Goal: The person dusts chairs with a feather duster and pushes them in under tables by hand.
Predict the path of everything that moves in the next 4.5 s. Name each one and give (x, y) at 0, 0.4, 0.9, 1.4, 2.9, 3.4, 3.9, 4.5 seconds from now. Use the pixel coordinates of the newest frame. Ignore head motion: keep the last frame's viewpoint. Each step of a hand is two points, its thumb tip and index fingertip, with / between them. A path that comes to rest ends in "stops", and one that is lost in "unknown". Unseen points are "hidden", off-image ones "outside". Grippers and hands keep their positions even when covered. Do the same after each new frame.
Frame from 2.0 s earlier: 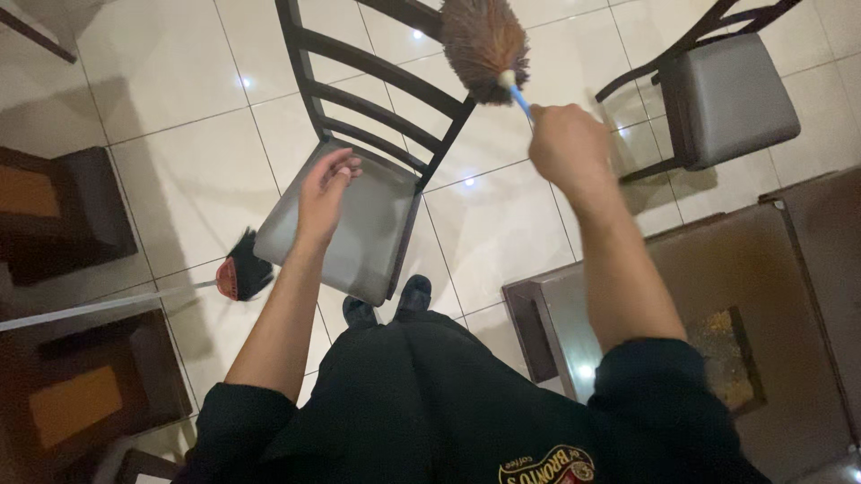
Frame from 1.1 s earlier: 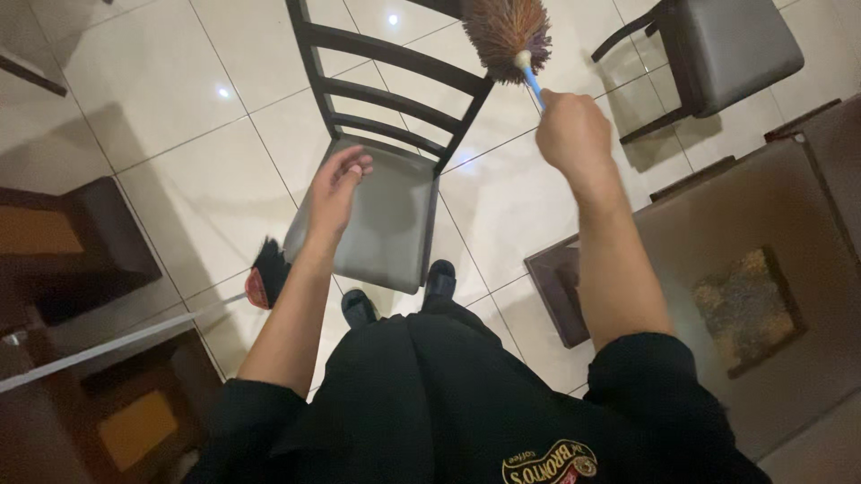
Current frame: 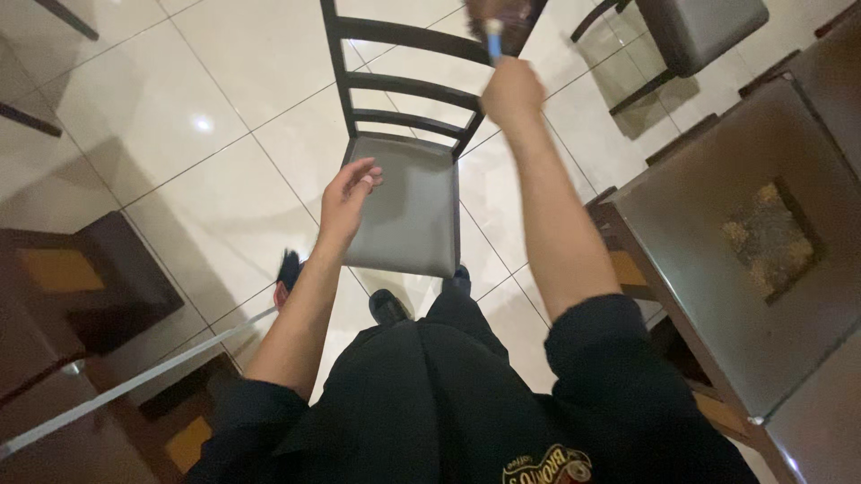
brown feather duster with blue handle: (494, 19) (401, 8) (509, 7) (417, 28) (504, 58) (362, 42) (515, 36) (389, 60)
left hand: (367, 179)/(371, 160) (370, 178)/(372, 159) (400, 177)/(400, 158) (406, 186)/(403, 170) (397, 179)/(398, 162) (358, 199)/(359, 181) (376, 185)/(378, 168) (353, 204)/(354, 188)
right hand: (500, 82)/(497, 69) (446, 76)/(437, 48) (534, 80)/(521, 55) (466, 107)/(454, 77) (511, 136)/(509, 112) (387, 78)/(378, 55) (523, 93)/(527, 74) (406, 123)/(399, 102)

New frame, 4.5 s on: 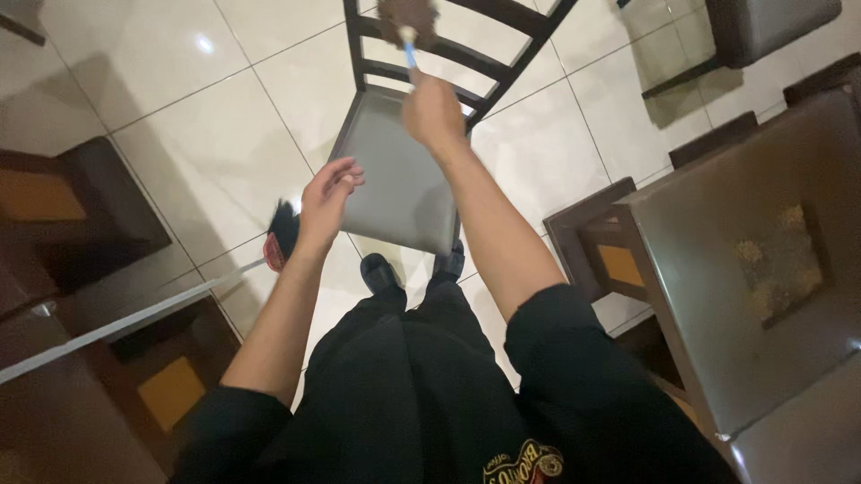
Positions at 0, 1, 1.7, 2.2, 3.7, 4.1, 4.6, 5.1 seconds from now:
brown feather duster with blue handle: (406, 19) (510, 33) (498, 1) (523, 54) (512, 75) (386, 26) (456, 66) (497, 51)
left hand: (349, 181)/(353, 162) (366, 175)/(370, 154) (350, 176)/(354, 157) (365, 186)/(369, 166) (380, 191)/(384, 175) (350, 199)/(352, 185) (364, 192)/(368, 179) (372, 192)/(376, 178)
right hand: (418, 96)/(413, 70) (503, 111)/(504, 87) (512, 40)/(511, 17) (511, 140)/(517, 117) (515, 142)/(519, 126) (405, 102)/(408, 82) (472, 149)/(468, 129) (481, 115)/(488, 99)

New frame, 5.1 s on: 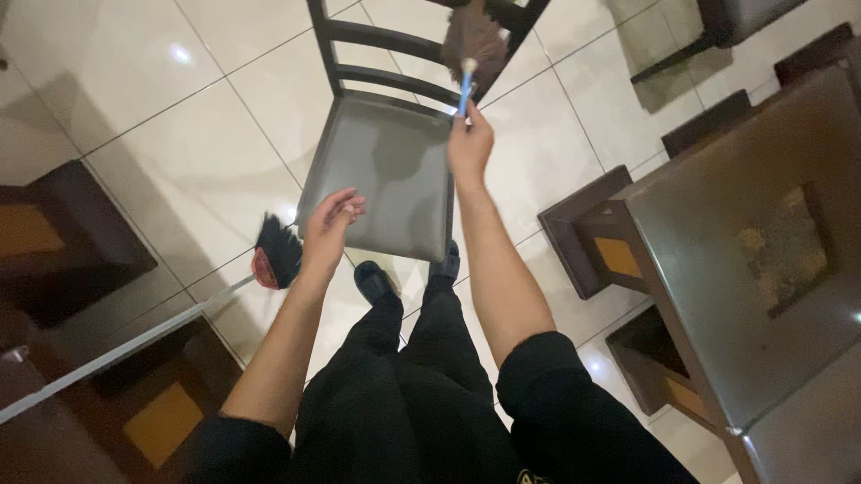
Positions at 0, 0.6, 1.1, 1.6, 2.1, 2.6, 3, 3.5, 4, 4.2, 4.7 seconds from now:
brown feather duster with blue handle: (474, 47) (359, 53) (484, 62) (336, 41) (485, 67) (328, 40) (393, 124) (348, 84) (463, 105) (466, 79) (357, 91)
left hand: (349, 206)/(354, 190) (323, 216)/(325, 199) (364, 203)/(368, 186) (319, 217)/(322, 201) (336, 206)/(340, 190) (338, 223)/(342, 209) (358, 222)/(360, 209) (366, 219)/(368, 207) (374, 214)/(375, 203) (376, 210)/(378, 200) (357, 228)/(356, 215)
right hand: (461, 116)/(468, 98) (398, 133)/(388, 111) (483, 130)/(486, 115) (364, 119)/(363, 100) (491, 134)/(492, 123) (360, 128)/(361, 106) (445, 208)/(440, 186) (380, 166)/(379, 146) (481, 186)/(480, 171) (474, 175)/(475, 161) (392, 165)/(388, 154)

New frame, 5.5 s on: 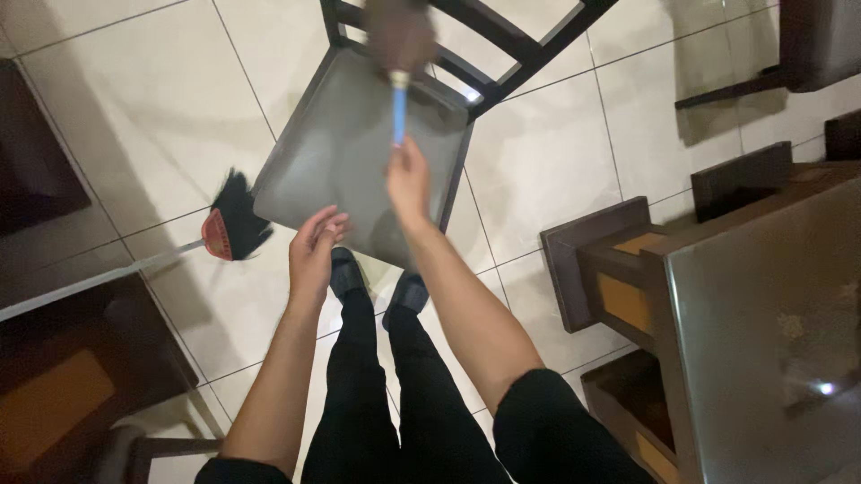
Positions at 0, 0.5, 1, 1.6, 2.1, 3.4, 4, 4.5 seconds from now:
brown feather duster with blue handle: (400, 43) (465, 108) (458, 123) (401, 89) (444, 110) (312, 140) (358, 217) (404, 197)
left hand: (332, 226)/(335, 208) (334, 224)/(338, 207) (329, 214)/(333, 197) (316, 223)/(320, 204) (323, 210)/(328, 193) (284, 210)/(287, 192) (334, 209)/(339, 190) (372, 210)/(376, 193)
right hand: (398, 149)/(398, 135) (483, 223)/(479, 206) (523, 209)/(512, 183) (463, 150)/(453, 129) (485, 188)/(476, 166) (406, 183)/(386, 168) (452, 234)/(433, 223) (486, 251)/(477, 236)

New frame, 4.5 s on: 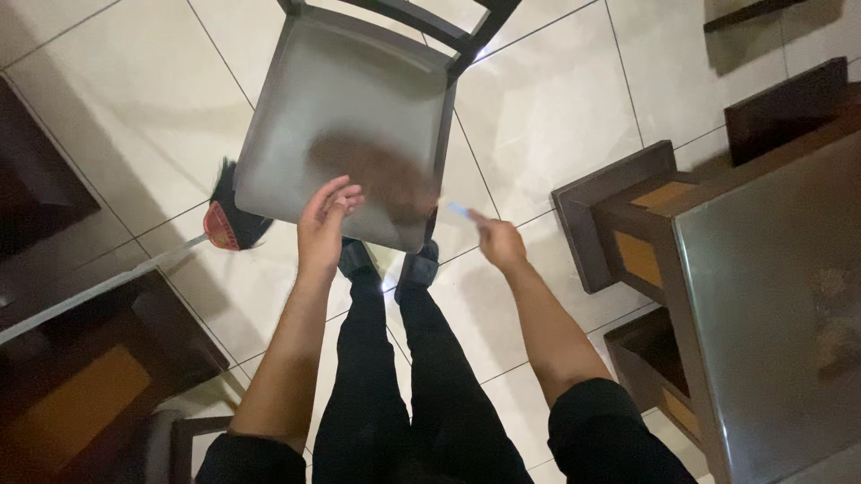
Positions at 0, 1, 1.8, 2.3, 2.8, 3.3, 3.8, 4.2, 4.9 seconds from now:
brown feather duster with blue handle: (385, 177) (455, 174) (443, 158) (344, 206) (286, 201) (304, 143) (436, 75) (336, 49) (283, 46)
left hand: (341, 199)/(345, 180) (384, 227)/(389, 210) (323, 277)/(329, 257) (285, 293)/(292, 274) (256, 303)/(263, 281) (262, 292)/(266, 272) (310, 258)/(314, 240) (314, 244)/(317, 226) (280, 262)/(281, 243)
right hand: (478, 226)/(466, 211) (480, 270)/(478, 251) (446, 250)/(452, 230) (397, 301)/(395, 278) (395, 243)/(384, 221) (413, 179)/(397, 157) (500, 132)/(487, 115) (408, 109)/(392, 87) (337, 62)/(340, 58)

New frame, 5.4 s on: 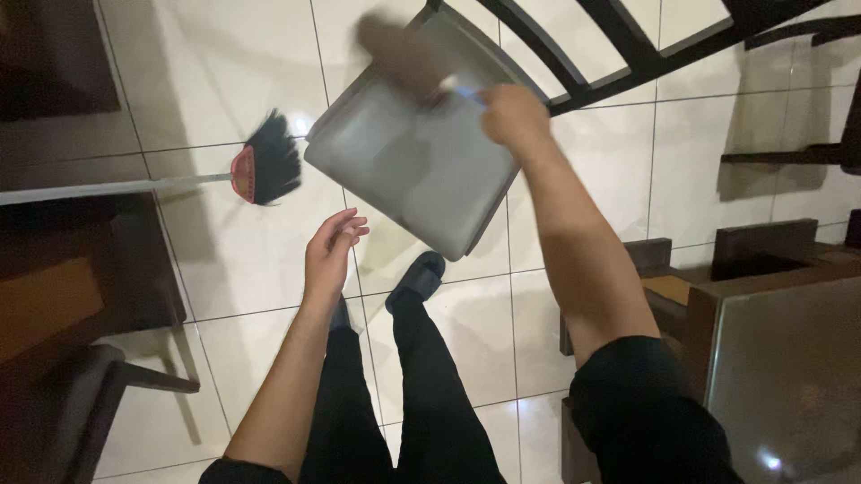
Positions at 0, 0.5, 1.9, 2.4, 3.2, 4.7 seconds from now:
brown feather duster with blue handle: (410, 63) (510, 127) (525, 172) (487, 174) (364, 162) (515, 137)
left hand: (350, 229)/(355, 213) (365, 244)/(370, 225) (377, 273)/(387, 256) (321, 269)/(331, 250) (325, 241)/(332, 222) (390, 231)/(397, 211)
right hand: (490, 118)/(476, 99) (514, 233)/(516, 213) (490, 252)/(503, 234) (453, 267)/(465, 249) (470, 210)/(458, 192) (538, 241)/(535, 222)

